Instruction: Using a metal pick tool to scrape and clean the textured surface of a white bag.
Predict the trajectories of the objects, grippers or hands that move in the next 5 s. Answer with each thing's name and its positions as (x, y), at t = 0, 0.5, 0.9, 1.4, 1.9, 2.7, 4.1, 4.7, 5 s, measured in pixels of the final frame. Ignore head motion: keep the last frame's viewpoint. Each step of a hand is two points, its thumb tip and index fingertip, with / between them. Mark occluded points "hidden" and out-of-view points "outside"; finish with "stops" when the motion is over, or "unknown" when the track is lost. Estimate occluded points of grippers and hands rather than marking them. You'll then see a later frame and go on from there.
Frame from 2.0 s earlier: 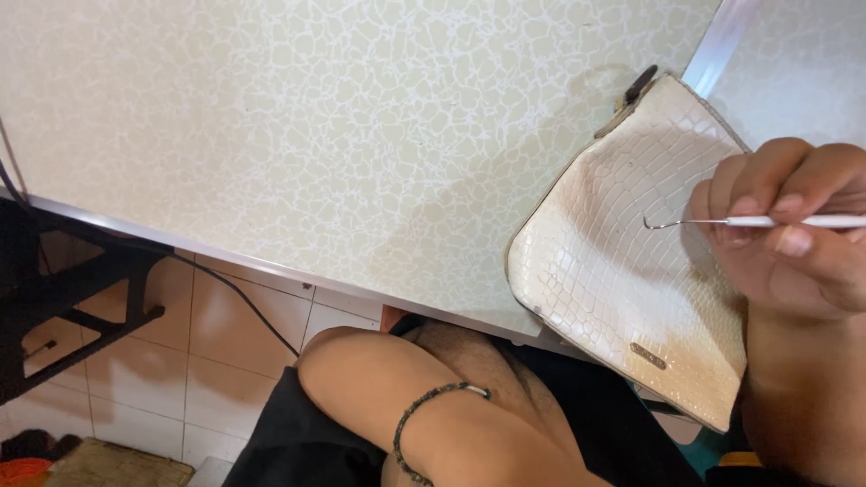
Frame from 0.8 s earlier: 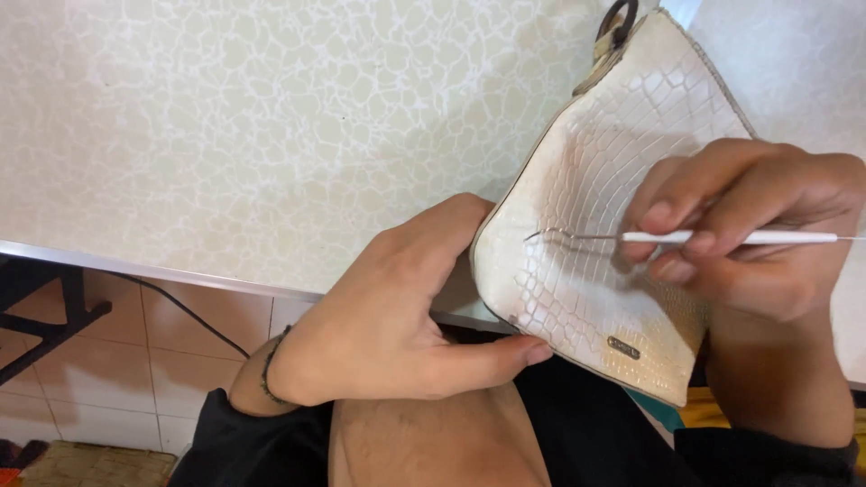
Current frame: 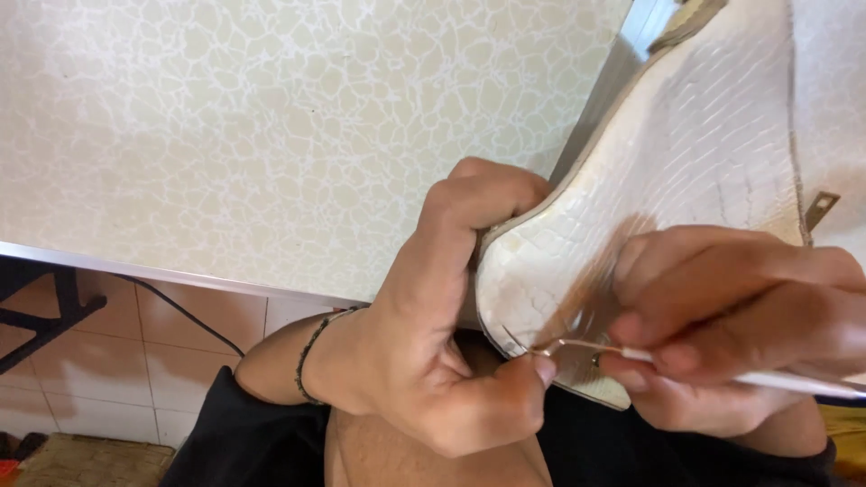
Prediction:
white crocodile-textured bag: (656, 210) (622, 226) (609, 230) (602, 229) (610, 231) stops
white-handled metal pick: (744, 377) (732, 359) (702, 364) (690, 354) (689, 357) (692, 357) (693, 349) (692, 354) (711, 361)
left hand: (530, 354)/(535, 206) (521, 378)/(509, 218) (519, 430)/(488, 255) (518, 414)/(483, 246) (520, 415)/(482, 246) (521, 414)/(485, 243) (523, 411)/(484, 241) (523, 414)/(483, 242) (527, 411)/(491, 242)
right hand: (625, 357)/(668, 359) (634, 322)/(664, 337) (610, 340)/(664, 352) (590, 338)/(631, 336) (594, 356)/(616, 324) (591, 331)/(623, 328) (584, 332)/(620, 322) (585, 338)/(620, 325) (607, 356)/(642, 346)

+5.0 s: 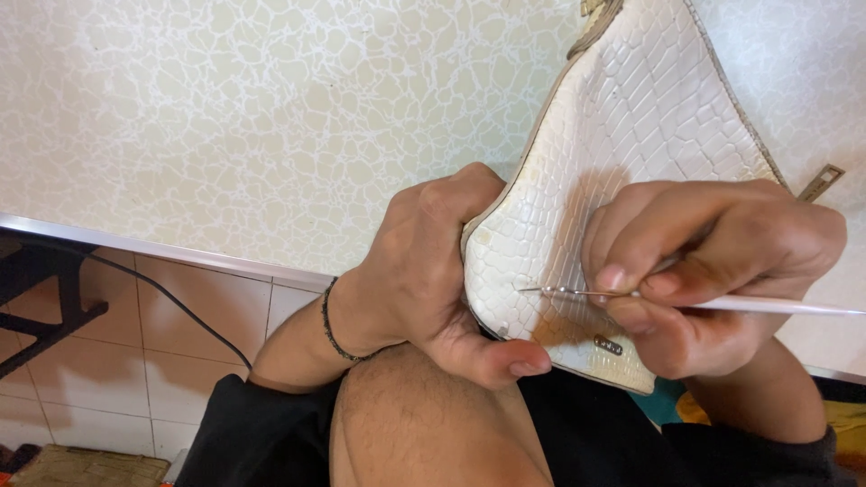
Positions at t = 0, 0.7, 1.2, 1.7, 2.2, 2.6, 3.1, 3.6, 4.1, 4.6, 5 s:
white-handled metal pick: (717, 302) (724, 303) (699, 341) (687, 332) (685, 323) (684, 314) (684, 312) (685, 308) (685, 308) (691, 310) (692, 304)
left hand: (538, 364)/(501, 202) (531, 350)/(501, 220) (537, 361)/(502, 206) (536, 353)/(504, 205) (538, 351)/(503, 200) (539, 351)/(502, 204) (538, 351)/(500, 200) (539, 350)/(502, 199) (538, 350)/(502, 200) (537, 352)/(502, 201) (533, 346)/(504, 199)
right hand: (616, 308)/(649, 292) (617, 293)/(658, 289) (600, 321)/(584, 296) (592, 309)/(570, 290) (591, 305)/(570, 288) (590, 301)/(567, 280) (591, 304)/(568, 280) (589, 301)/(569, 279) (591, 299)/(569, 278) (599, 300)/(577, 283) (604, 294)/(582, 273)

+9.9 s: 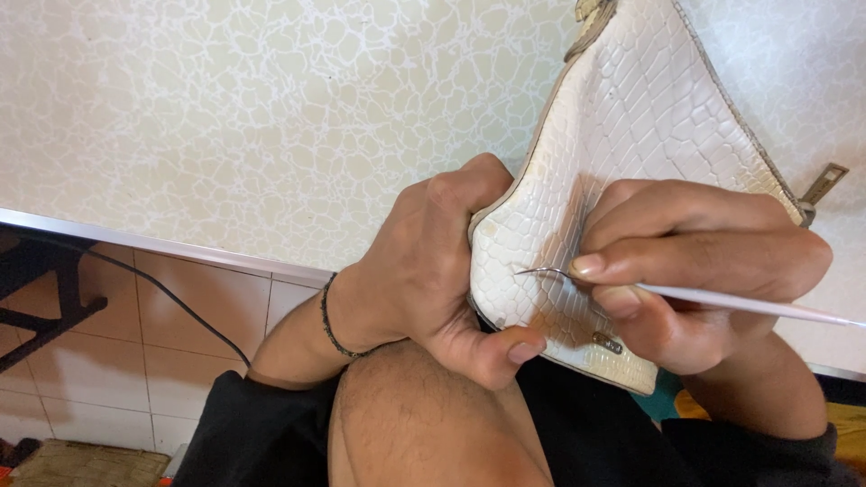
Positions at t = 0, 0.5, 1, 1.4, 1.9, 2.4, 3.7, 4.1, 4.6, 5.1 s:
white-handled metal pick: (701, 296) (699, 297) (736, 262) (718, 258) (714, 265) (712, 264) (712, 259) stops
left hand: (535, 348)/(505, 196) (534, 349)/(505, 196) (534, 347)/(511, 198) (528, 339)/(500, 218) (529, 334)/(502, 208) (530, 334)/(505, 194) (530, 339)/(503, 209) (529, 336)/(507, 195) (529, 338)/(504, 203) (530, 338)/(505, 205)
right hand: (606, 289)/(585, 265) (606, 290)/(585, 267) (609, 250)/(599, 258) (605, 242)/(586, 254) (588, 253)/(575, 251) (591, 256)/(573, 251) (591, 253)/(574, 251) (592, 254)/(575, 250) (593, 253)/(575, 254) (596, 248)/(576, 253)

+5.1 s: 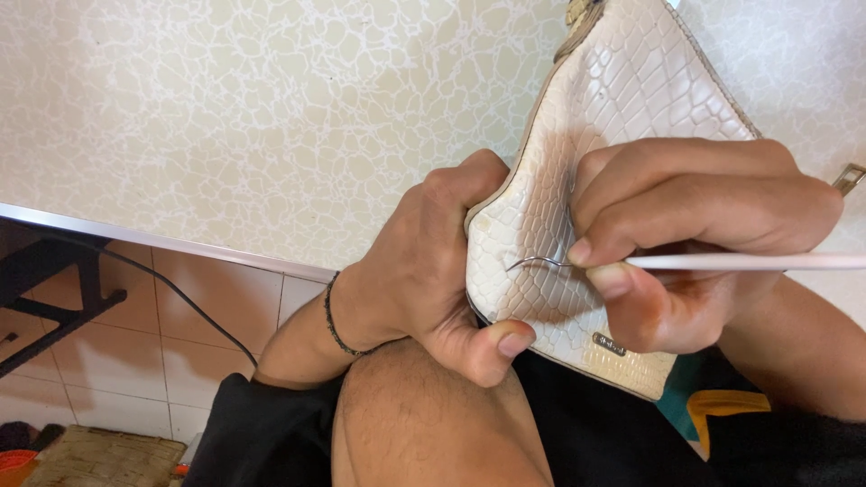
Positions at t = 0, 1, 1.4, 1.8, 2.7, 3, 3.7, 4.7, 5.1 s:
white crocodile-textured bag: (612, 196) (612, 196) (612, 196) (612, 197) (576, 195) (592, 209) (677, 106) (661, 150) (649, 148)
white-handled metal pick: (714, 261) (716, 261) (715, 258) (716, 261) (693, 315) (691, 323) (802, 176) (812, 170) (814, 171)
left hand: (526, 341)/(504, 206) (525, 340)/(504, 202) (526, 340)/(505, 201) (525, 338)/(506, 195) (475, 235)/(453, 252) (479, 243)/(466, 265) (590, 101)/(555, 123) (542, 224)/(534, 144) (519, 214)/(527, 147)
right hand: (594, 251)/(575, 256) (591, 253)/(573, 256) (594, 250)/(574, 254) (593, 258)/(575, 255) (584, 299)/(579, 294) (584, 315)/(575, 306) (687, 202)/(666, 180) (668, 186)/(658, 176) (680, 202)/(661, 186)

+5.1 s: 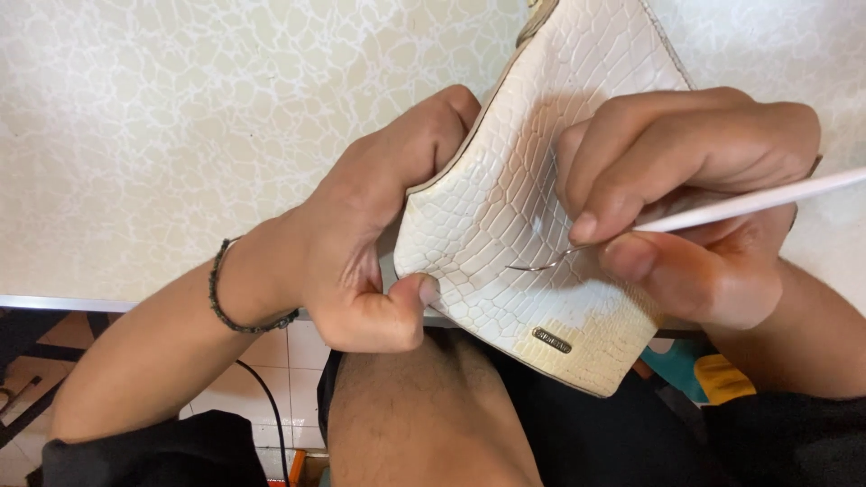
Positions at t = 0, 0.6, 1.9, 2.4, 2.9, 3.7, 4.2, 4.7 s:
white crocodile-textured bag: (555, 200) (562, 177) (561, 216) (579, 217) (592, 215) (572, 211) (566, 209) (577, 206)
white-handled metal pick: (724, 208) (734, 197) (683, 207) (778, 65) (733, 110) (673, 170) (694, 239) (685, 198)
left hand: (436, 279)/(435, 211) (424, 259)/(431, 194) (496, 378)/(484, 233) (492, 364)/(493, 232) (489, 376)/(457, 266) (520, 391)/(478, 231) (501, 375)/(477, 226) (500, 377)/(482, 229)
right hand: (601, 243)/(582, 226) (611, 229)/(591, 218) (720, 174)/(648, 226) (793, 87)/(757, 59) (829, 84)/(783, 68) (645, 219)/(713, 151) (638, 257)/(721, 163) (597, 219)/(708, 168)

